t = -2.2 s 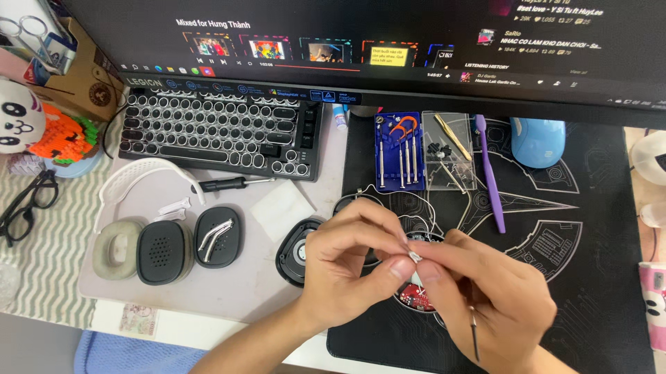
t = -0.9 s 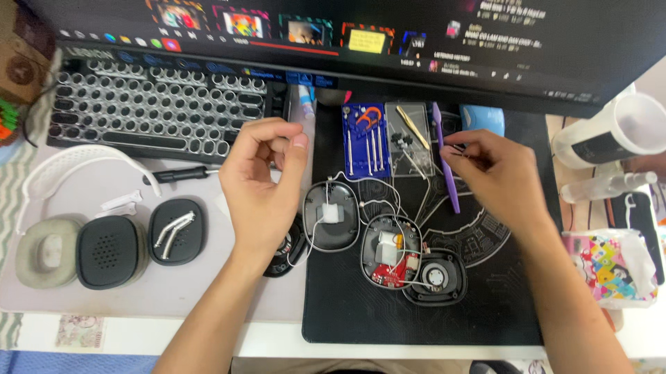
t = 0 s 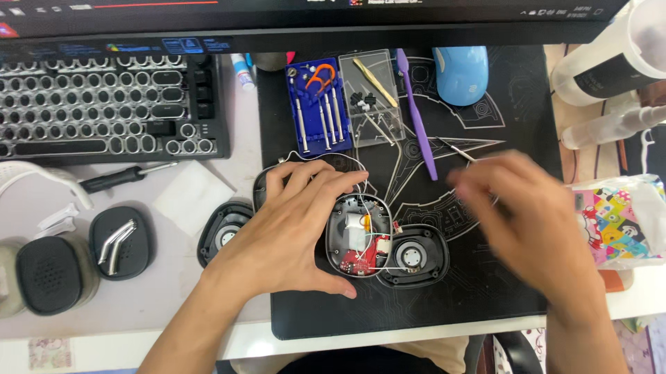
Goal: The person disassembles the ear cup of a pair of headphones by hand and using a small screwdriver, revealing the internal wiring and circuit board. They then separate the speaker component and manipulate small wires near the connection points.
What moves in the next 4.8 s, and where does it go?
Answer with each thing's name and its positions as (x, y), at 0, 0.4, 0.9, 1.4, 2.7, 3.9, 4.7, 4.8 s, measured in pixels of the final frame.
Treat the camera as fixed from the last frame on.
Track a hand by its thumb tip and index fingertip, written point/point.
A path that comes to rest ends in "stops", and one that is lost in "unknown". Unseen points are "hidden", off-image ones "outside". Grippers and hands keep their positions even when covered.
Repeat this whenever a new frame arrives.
ear cup shell with battery: (359, 235) (358, 236) (352, 216) (353, 227) (355, 239) stops
black speaker plate: (412, 257) (412, 261) (424, 249) (422, 253) (423, 246) (418, 248) (414, 265) (418, 265)
ear cup shell with white pad: (277, 189) (277, 189) (277, 189) (277, 189) (277, 189) (286, 204) stops
red circuit board: (360, 258) (359, 258) (358, 238) (362, 246) (362, 261) stops
left hand: (356, 306)/(361, 176) (354, 291)/(366, 181) (362, 262)/(352, 165) (367, 274)/(355, 171) (359, 295)/(368, 182) (311, 197)/(294, 167) (251, 295)/(210, 243) (253, 293)/(217, 243)
right hand: (461, 187)/(455, 186) (414, 297)/(427, 272) (413, 286)/(431, 241) (382, 278)/(436, 229) (406, 295)/(436, 227) (414, 263)/(425, 243) (414, 297)/(433, 255) (422, 292)/(436, 253)

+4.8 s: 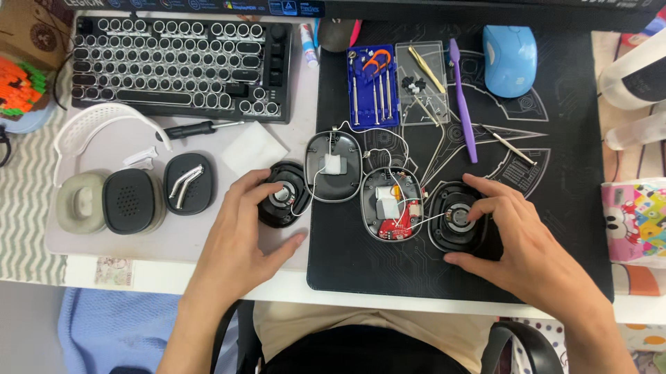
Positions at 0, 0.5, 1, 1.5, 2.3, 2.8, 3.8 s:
ear cup shell with battery: (392, 204) (394, 204) (426, 231) (451, 237) (455, 237) (455, 237) (421, 241)
black speaker plate: (459, 217) (482, 234) (514, 257) stops
thin white connecting wire: (385, 151) (385, 151) (385, 151) (385, 151) (423, 191) (417, 151) (383, 163)
red circuit board: (396, 226) (399, 226) (427, 252) (452, 260) (460, 260) (460, 260) (422, 264)
left hand: (300, 236)/(278, 185) (300, 264)/(278, 188) (297, 248)/(287, 164) (379, 207)/(398, 157) (410, 196)/(396, 189) (383, 128)/(385, 111) (418, 291)/(411, 210)
right hand: (453, 262)/(472, 224) (396, 252)/(407, 197) (421, 282)/(449, 225) (449, 265)/(476, 217) (473, 191)/(457, 185) (482, 203)/(475, 184) (441, 305)/(454, 223)

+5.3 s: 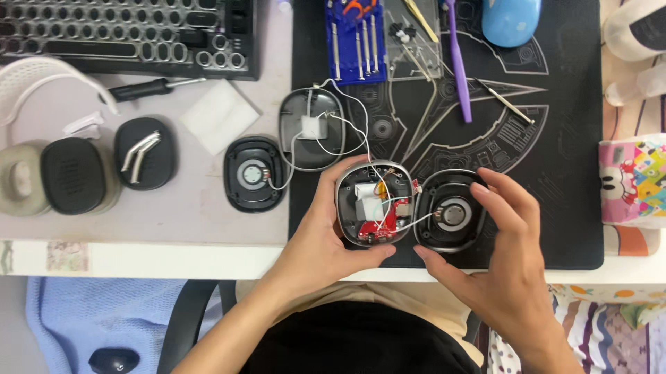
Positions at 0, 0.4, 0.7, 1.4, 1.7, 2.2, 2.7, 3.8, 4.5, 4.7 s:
small silver screwdriver: (505, 102) (505, 102) (507, 99) (502, 192) (454, 186) (442, 190) (430, 182) hidden hidden hidden
ear cup shell with battery: (375, 204) (382, 191) (387, 190) stops
red circuit board: (379, 225) (387, 213) (388, 214) (390, 214) stops
left hand: (393, 250)/(368, 158) (403, 235)/(374, 145) (404, 233)/(375, 135) (404, 238)/(374, 145) (404, 241)/(368, 151) stops
right hand: (422, 248)/(477, 188) (465, 216)/(488, 164) (509, 104)/(513, 91) (481, 195)/(471, 200) (451, 178)/(444, 181) (435, 189)/(433, 189) (424, 189)/(463, 210) (421, 218)/(446, 210) (457, 190)/(448, 207) (466, 188)/(449, 196)

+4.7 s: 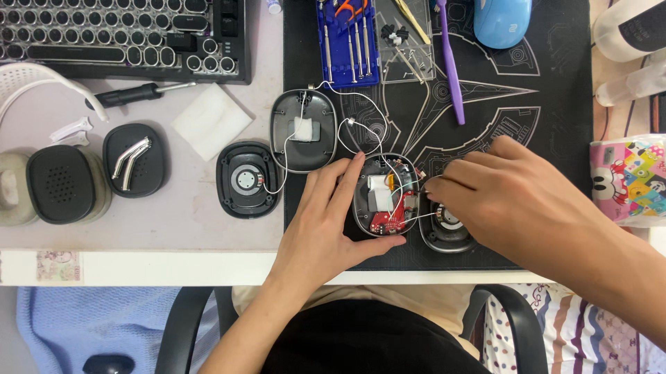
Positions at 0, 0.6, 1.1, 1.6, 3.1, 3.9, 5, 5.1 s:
right hand: (462, 189)/(446, 198) (441, 204)/(427, 189) (432, 198)/(434, 196) (417, 193)/(455, 200) (428, 159)/(434, 166) (451, 166)/(435, 159) (407, 219)/(425, 232) (408, 224)/(422, 234)

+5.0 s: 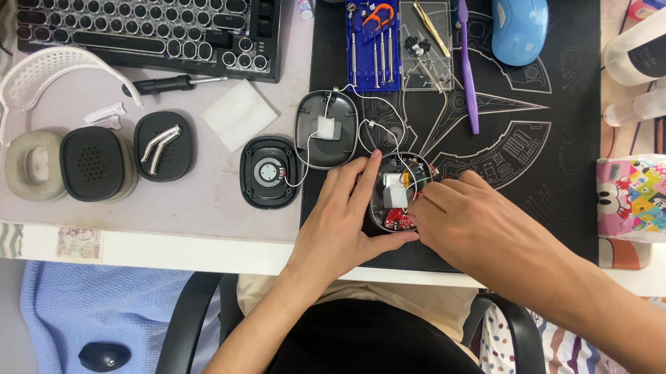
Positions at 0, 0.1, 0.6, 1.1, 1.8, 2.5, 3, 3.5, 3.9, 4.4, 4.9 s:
small silver screwdriver: hidden hidden hidden hidden hidden hidden hidden hidden hidden (425, 161) (409, 179)
red circuit board: (398, 218) (397, 219) (394, 221) (392, 222) (396, 223) (402, 222) (403, 220) (400, 217) (399, 220) (411, 217) (411, 215)
left hand: (415, 235)/(378, 154) (412, 234)/(378, 155) (406, 232)/(380, 158) (408, 236)/(376, 157) (388, 235)/(380, 155) (390, 235)/(378, 155) (390, 235)/(378, 156) (392, 235)/(378, 156) (396, 232)/(377, 157) stops
right hand: (421, 220)/(438, 233) (422, 225)/(434, 235) (416, 219)/(429, 236) (424, 203)/(433, 232) (433, 200)/(437, 232) (432, 213)/(429, 224) (421, 212)/(427, 215) (420, 213)/(436, 224) (420, 210)/(433, 223) (413, 166)/(419, 158) (427, 149)/(416, 143)

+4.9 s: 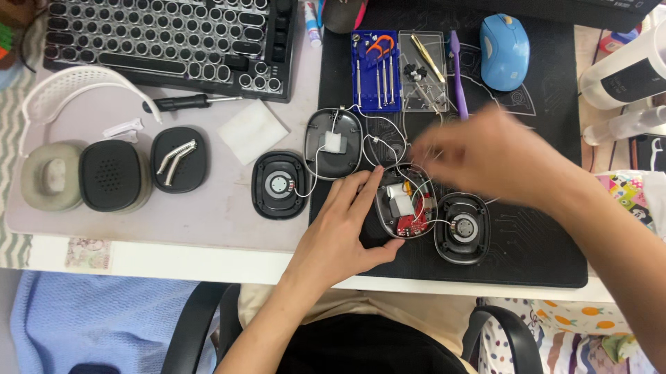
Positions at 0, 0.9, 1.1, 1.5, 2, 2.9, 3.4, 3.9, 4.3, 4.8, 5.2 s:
small silver screwdriver: (409, 192) (384, 221) (385, 220) (388, 209) (417, 216) (467, 229) (468, 233) (455, 241) (454, 276) (453, 289) (461, 297)
ear cup shell with battery: (405, 201) (410, 208) (410, 207) (412, 207) (412, 206) (408, 209) (411, 217) (428, 212) (423, 220) (423, 219) (422, 228)
red circuit board: (412, 223) (415, 232) (414, 230) (409, 224) (413, 225) (421, 222) (425, 230) (438, 229) (429, 230) (440, 237) (445, 244)
left hand: (400, 239)/(380, 168) (402, 245)/(387, 174) (403, 245)/(388, 175) (403, 246)/(386, 173) (404, 243)/(390, 170) (405, 250)/(391, 174) (412, 261)/(409, 173) (431, 254)/(428, 160) (424, 262)/(424, 174) (430, 262)/(414, 180) (416, 272)/(411, 178)
right hand: (425, 164)/(415, 159) (414, 216)/(424, 221) (408, 217)/(423, 216) (406, 207)/(419, 212) (418, 206)/(432, 206) (457, 235)/(452, 228) (456, 234)/(455, 231) (428, 258)/(453, 230) (434, 246)/(448, 235) (447, 253)/(452, 241) (466, 267)/(457, 250)

